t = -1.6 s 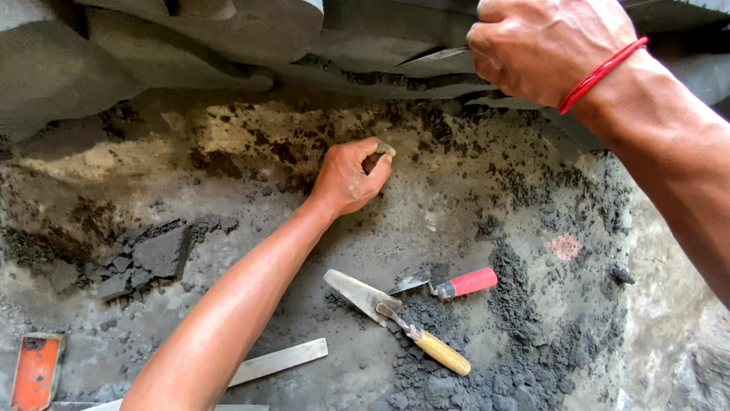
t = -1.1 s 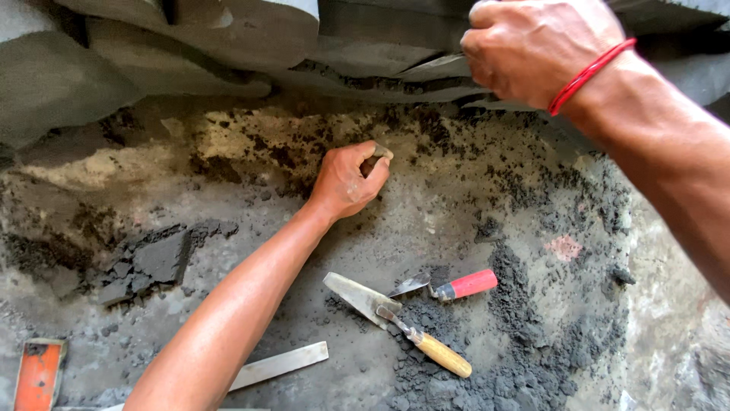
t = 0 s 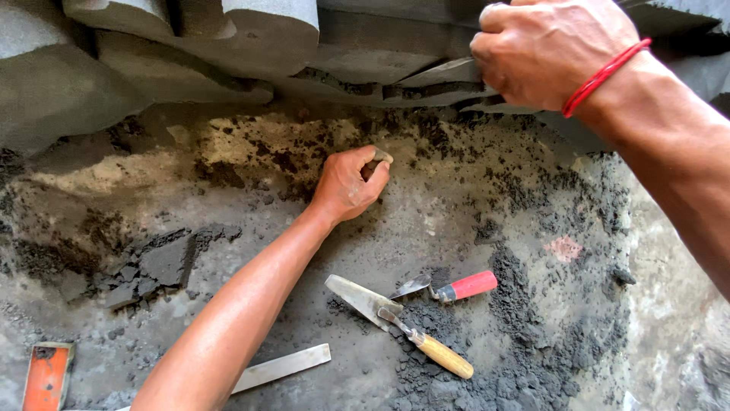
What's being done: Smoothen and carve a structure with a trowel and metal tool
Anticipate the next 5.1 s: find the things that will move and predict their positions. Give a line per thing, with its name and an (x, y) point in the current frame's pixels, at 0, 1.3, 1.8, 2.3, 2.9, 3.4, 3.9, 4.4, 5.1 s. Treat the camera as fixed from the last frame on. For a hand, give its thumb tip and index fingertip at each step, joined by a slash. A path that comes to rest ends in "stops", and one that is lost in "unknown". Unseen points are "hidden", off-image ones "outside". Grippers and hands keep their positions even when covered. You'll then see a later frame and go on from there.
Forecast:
double-ended metal carving tool: (463, 62) (413, 198) (408, 198) (408, 198) (400, 194) (413, 254) (387, 201) (381, 195) (372, 189)
left hand: (386, 163)/(376, 175) (419, 137)/(417, 141) (407, 133)/(404, 134) (407, 127)/(403, 132) (397, 125)/(397, 123) (379, 126)/(376, 131) (384, 146)/(380, 137) (385, 141)/(380, 127) (379, 140)/(375, 126)
right hand: (489, 60)/(505, 67) (411, 184)/(411, 173) (407, 181)/(407, 170) (408, 189)/(407, 176) (396, 176)/(401, 164) (409, 233)/(406, 225) (393, 186)/(394, 174) (387, 177)/(387, 165) (377, 172)/(372, 163)

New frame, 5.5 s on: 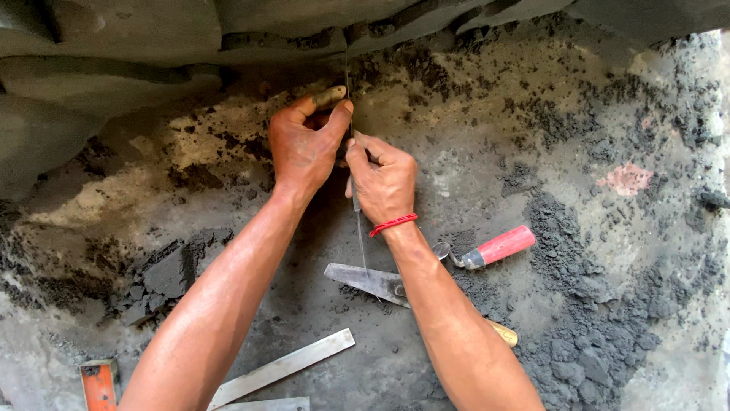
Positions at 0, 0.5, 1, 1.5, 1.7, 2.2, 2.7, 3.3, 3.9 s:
double-ended metal carving tool: (354, 174) (345, 178) (336, 217) (430, 180) (423, 162) (420, 156) (415, 149) (416, 127) (425, 145)
left hand: (345, 102)/(342, 91) (331, 101)/(329, 97) (330, 108)/(329, 108) (389, 112)/(385, 107) (389, 104)/(384, 96) (386, 98)/(380, 93) (382, 96)/(380, 94) (383, 96)/(388, 95) (348, 129)/(343, 148)
right hand: (353, 143)/(343, 137) (346, 142)/(334, 136) (338, 176)/(325, 188) (415, 169)/(411, 153) (410, 148)/(407, 135) (404, 143)/(403, 129) (402, 133)/(406, 133) (406, 121)/(414, 121) (413, 155)/(414, 146)

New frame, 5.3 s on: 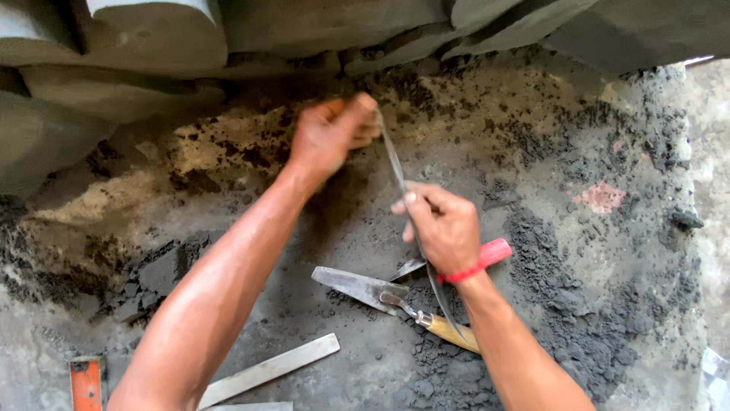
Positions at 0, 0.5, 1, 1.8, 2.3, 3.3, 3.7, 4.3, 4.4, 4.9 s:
double-ended metal carving tool: (411, 215) (399, 174) (400, 172) (415, 176) (421, 180) (415, 165) (445, 215) (417, 170) (417, 171) (424, 192)
left hand: (367, 97)/(373, 109) (388, 105)/(381, 100) (387, 110)/(382, 100) (404, 107)/(397, 102) (391, 95)/(392, 102) (392, 100)/(389, 100) (385, 96)/(389, 109) (393, 104)/(385, 101) (391, 102)/(384, 100) (391, 106)/(385, 109)
right hand: (411, 198)/(398, 191) (401, 155)/(389, 145) (395, 154)/(394, 141) (413, 162)/(413, 150) (404, 169)/(407, 154) (405, 154)/(403, 140) (432, 198)/(425, 185) (405, 154)/(404, 141) (404, 153)/(402, 141) (418, 178)/(409, 166)

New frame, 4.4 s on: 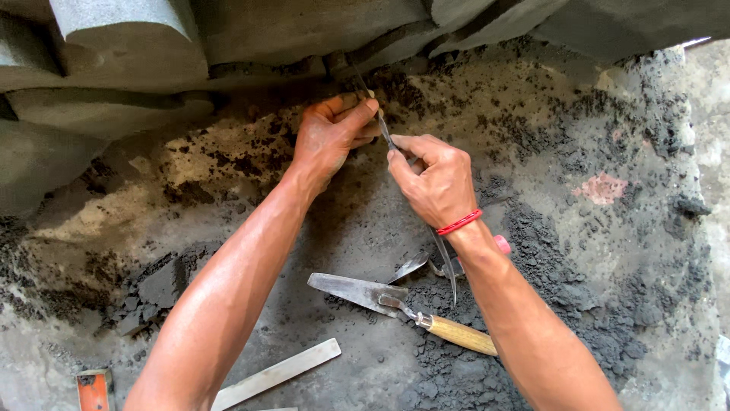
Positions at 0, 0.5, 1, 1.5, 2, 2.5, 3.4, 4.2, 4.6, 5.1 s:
double-ended metal carving tool: (407, 171) (415, 193) (392, 215) (335, 182) (331, 182) (330, 201) (303, 196) (302, 197) (308, 193) (320, 190)
left hand: (378, 104)/(371, 101) (377, 107)/(372, 111) (345, 121)/(341, 127) (317, 110)/(323, 100) (314, 111)/(320, 102) (301, 103)/(317, 106) (261, 126)/(284, 121) (259, 128)/(288, 115) (270, 129)/(290, 121) (290, 126)/(298, 133)
right hand: (393, 154)/(390, 142) (408, 179)/(398, 167) (381, 211)/(381, 198) (325, 176)/(329, 158) (318, 175)/(323, 157) (320, 196)/(319, 181) (289, 176)/(289, 162) (284, 171)/(287, 159) (296, 173)/(295, 161) (309, 167)/(302, 160)

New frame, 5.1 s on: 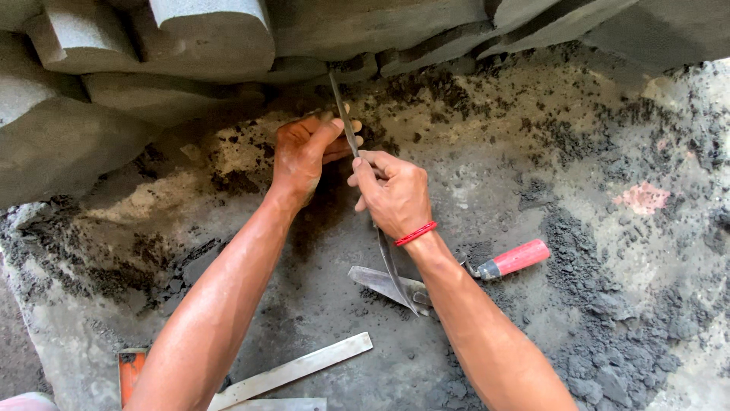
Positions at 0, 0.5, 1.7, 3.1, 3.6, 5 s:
double-ended metal carving tool: (366, 186) (379, 217) (378, 177) (375, 177) (381, 187) (402, 238)
left hand: (341, 122)/(346, 129) (363, 118)/(361, 131) (364, 117)/(358, 112) (360, 112)/(356, 110) (348, 114)/(354, 114) (312, 191)/(314, 184)
right hand: (361, 163)/(352, 156) (371, 195)/(367, 187) (365, 169)/(367, 156) (365, 166)/(366, 151) (371, 180)/(370, 168) (390, 241)/(385, 228)

